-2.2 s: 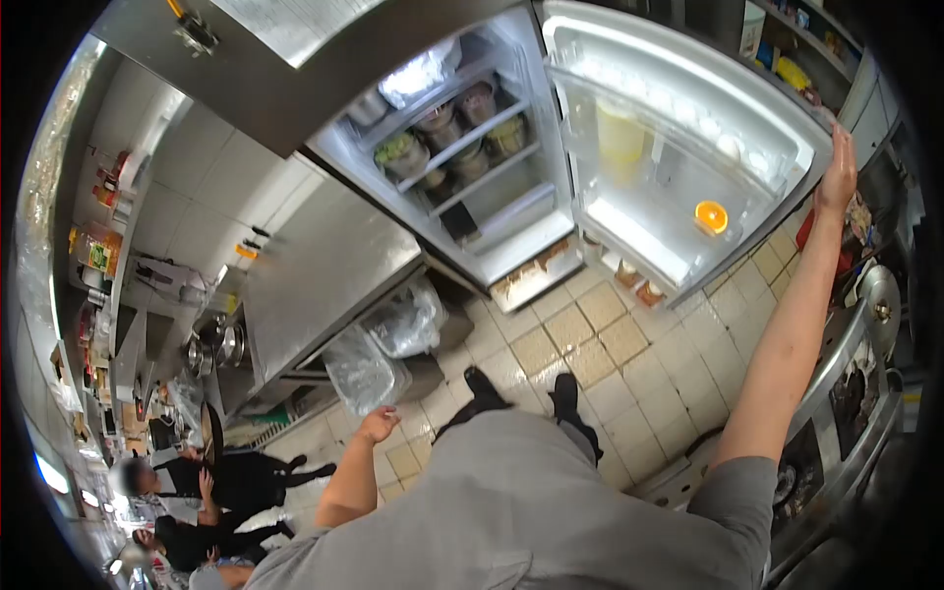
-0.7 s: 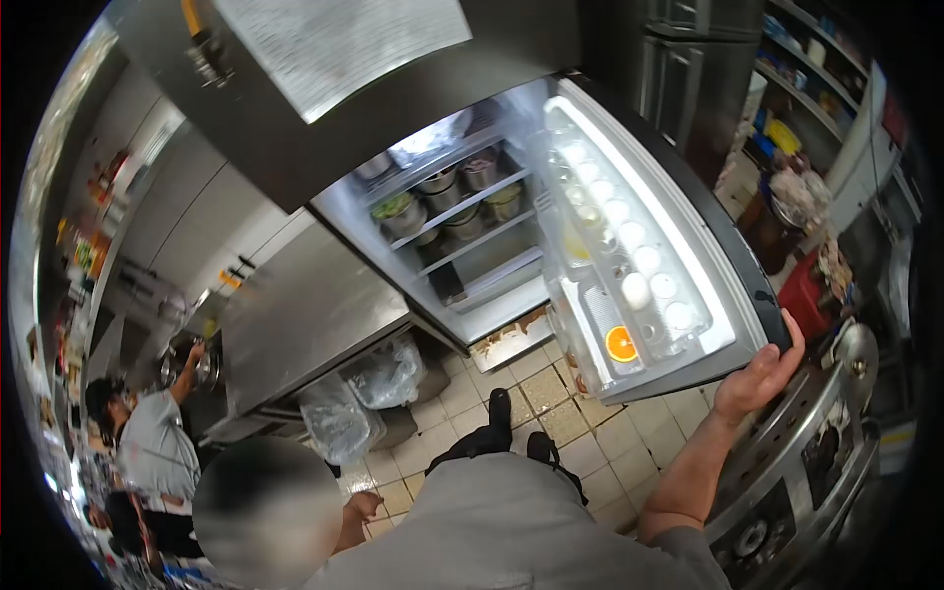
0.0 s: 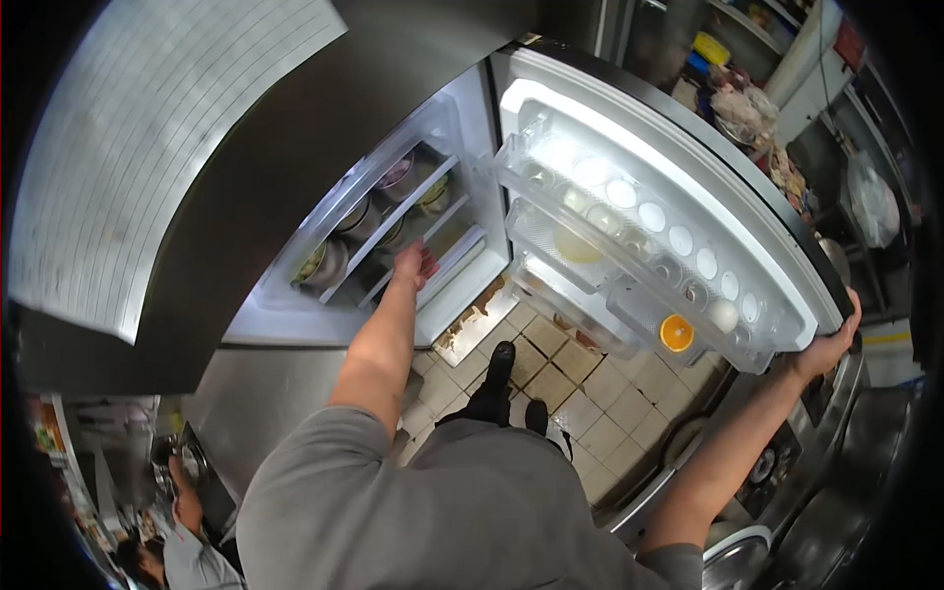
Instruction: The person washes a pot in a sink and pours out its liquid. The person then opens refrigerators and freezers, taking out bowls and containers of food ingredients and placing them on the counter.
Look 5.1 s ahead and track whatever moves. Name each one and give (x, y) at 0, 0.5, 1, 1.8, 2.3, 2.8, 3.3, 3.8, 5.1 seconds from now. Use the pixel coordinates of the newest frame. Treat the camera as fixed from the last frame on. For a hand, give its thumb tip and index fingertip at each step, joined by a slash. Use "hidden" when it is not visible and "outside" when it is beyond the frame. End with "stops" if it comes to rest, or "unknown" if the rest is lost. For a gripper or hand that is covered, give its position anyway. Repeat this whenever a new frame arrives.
refrigerator door: (656, 221) (657, 213) (655, 203) (639, 208) (644, 219) (660, 245) (653, 225) (625, 217) (656, 272)
metal container of pale shredded vegetables: (432, 195) (431, 193) (448, 232) (293, 430) (244, 349) stops
container with tub of white food: (392, 233) (392, 233) hidden hidden hidden (385, 231) (389, 267) (383, 401) (232, 364)
left hand: (419, 235)/(421, 238) (426, 195)/(427, 195) (444, 250)/(445, 243) (298, 443)/(298, 436) (386, 299)/(399, 304) (368, 233)/(374, 226) (384, 289)/(383, 281) (376, 435)/(376, 413) (411, 320)/(390, 304)
right hand: (849, 315)/(846, 281) (854, 268)/(845, 238) (851, 251)/(845, 223) (848, 253)/(846, 226) (850, 274)/(849, 247) (835, 260)/(851, 248) (832, 237)/(849, 225) (846, 240)/(843, 215) (843, 263)/(856, 249)

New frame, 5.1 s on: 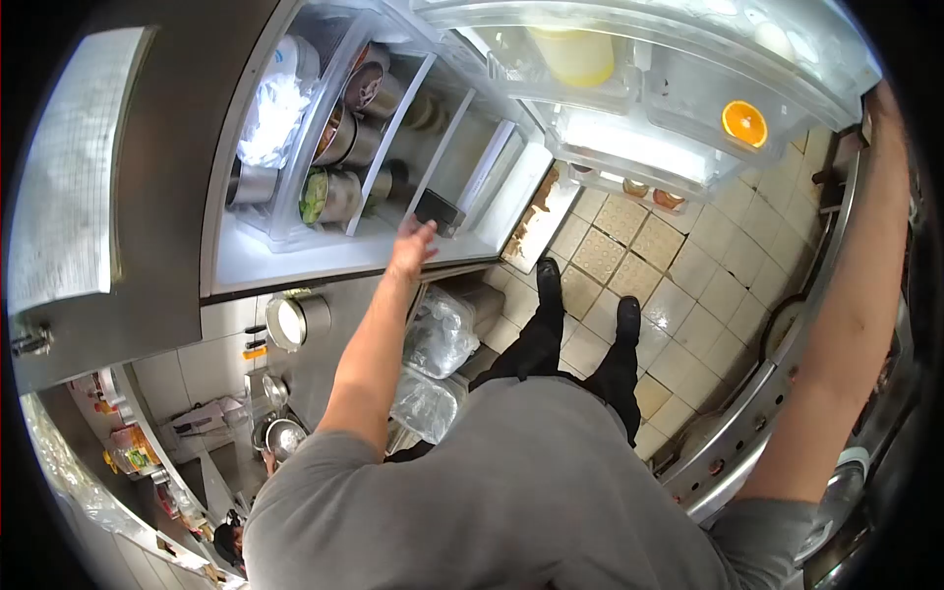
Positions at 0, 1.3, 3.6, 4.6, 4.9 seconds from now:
refrigerator door: (671, 81) (649, 36) (682, 50) (666, 64) (670, 48)
metal container of dark leafy greens: (386, 181) (390, 341) (298, 299) stops
metal container of shredded carrots: hidden hidden (406, 215) (297, 390) (287, 369)
metal container of chopped cabbage: hidden hidden (461, 179) (322, 351) (306, 328)
left hand: (433, 222)/(415, 215) (431, 352)/(414, 359) (480, 212)/(451, 203) (348, 368)/(326, 367) (330, 340)/(308, 338)

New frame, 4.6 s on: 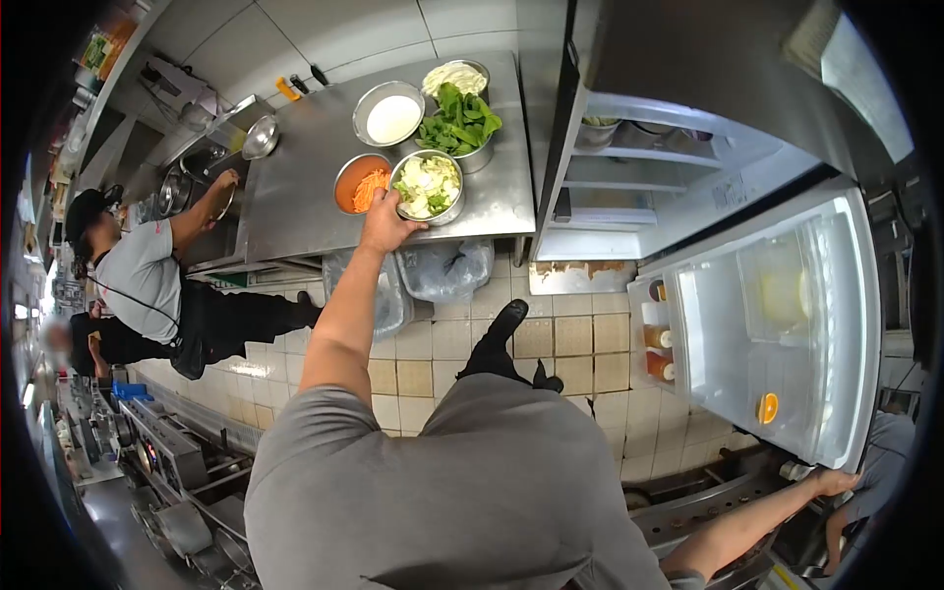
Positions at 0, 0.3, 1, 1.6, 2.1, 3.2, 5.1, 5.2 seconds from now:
refrigerator door: (767, 324) (777, 321) (786, 326) (792, 318) (794, 314) (806, 320) stops
metal container of shredded carrots: (364, 186) (368, 156) stops
metal container of chopped cabbage: (426, 186) (427, 150) stops
metal container of dark sauce with spoon: (652, 128) (652, 128) (652, 128) (652, 128) (652, 128) (628, 110) hidden hidden
left hand: (418, 222)/(399, 197) (426, 182)/(409, 154) (623, 185)/(614, 182) (593, 104)/(582, 111) (666, 133)/(655, 147) (633, 115)/(638, 116) unknown
right hand: (858, 465)/(863, 449) (854, 475)/(861, 459) (853, 480)/(859, 469) (862, 467)/(868, 451) (862, 465)/(868, 448) (695, 278)/(691, 263) unknown

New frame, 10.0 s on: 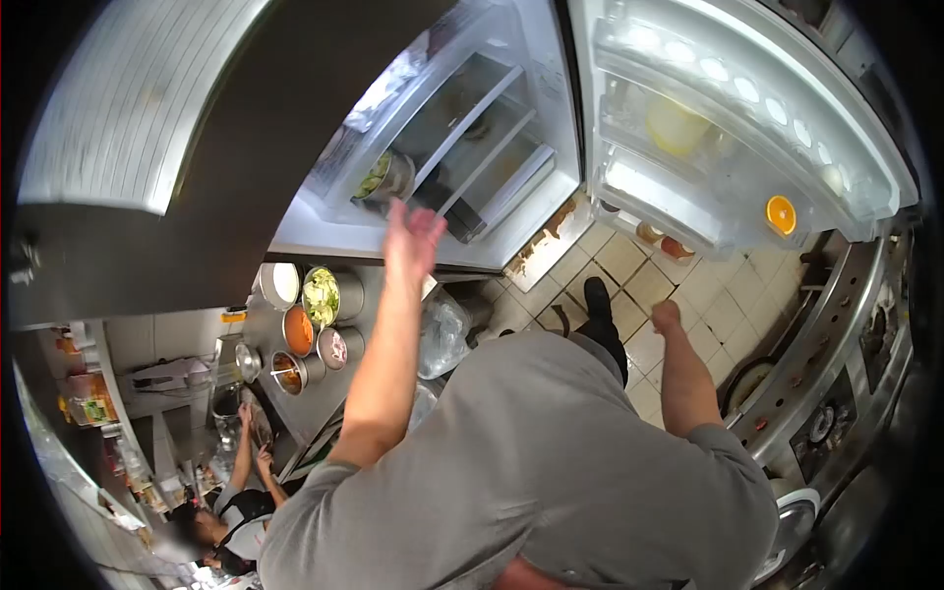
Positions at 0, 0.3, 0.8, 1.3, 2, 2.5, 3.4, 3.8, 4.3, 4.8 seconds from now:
metal container of wilted lettuce: (383, 177) (383, 174) (395, 164) (418, 164) (493, 200) (564, 207) (590, 209) (579, 196) (593, 193) (590, 202)
left hand: (397, 203)/(408, 203) (378, 173)/(384, 174) (379, 170)/(381, 171) (409, 180)/(416, 173) (495, 202)/(495, 204) (544, 212)/(547, 213) (573, 224)/(568, 232) (556, 209)/(555, 215) (574, 192)/(584, 184) (566, 204)/(567, 207)
right hand: (651, 301)/(652, 305) (687, 328)/(685, 331) (648, 298)/(645, 299) (667, 307)/(665, 307) (684, 408)/(682, 408) (645, 276)/(649, 259) (595, 222)/(611, 187) (609, 220)/(620, 205) (617, 220)/(622, 172) (605, 230)/(607, 208)

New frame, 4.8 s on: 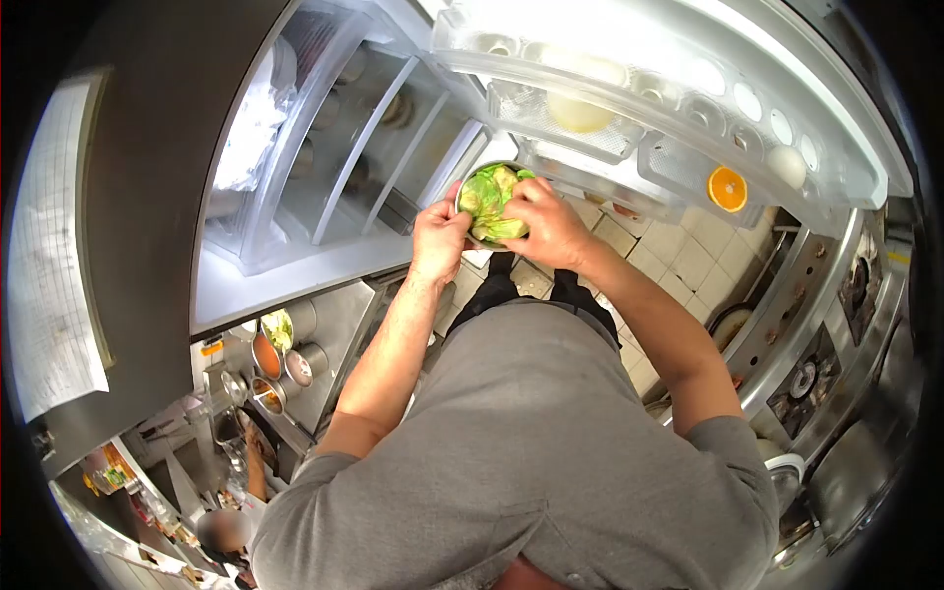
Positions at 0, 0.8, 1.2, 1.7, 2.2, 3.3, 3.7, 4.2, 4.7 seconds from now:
metal container of wilted lettuce: (494, 204) (513, 203) (503, 205) (457, 207) (433, 177) hidden hidden hidden hidden
small metal container of carrot slices: hidden hidden hidden hidden hidden hidden (353, 95) (362, 310) (320, 340)
small metal container of white slices: hidden hidden hidden hidden hidden hidden (312, 146) (330, 356) (311, 377)
left hand: (466, 211)/(465, 217) (476, 205)/(484, 206) (466, 211)/(471, 213) (444, 215)/(446, 213) (424, 180)/(424, 183) (352, 64)/(335, 62) (368, 117)/(348, 112) (388, 336)/(366, 335) (338, 352)/(329, 356)
right hand: (510, 235)/(508, 212) (537, 174)/(535, 167) (525, 180)/(522, 170) (559, 256)/(558, 236) (654, 399)/(653, 396) (640, 345)/(639, 345) (648, 286)/(646, 285) (593, 252)/(595, 256) (577, 287)/(580, 289)

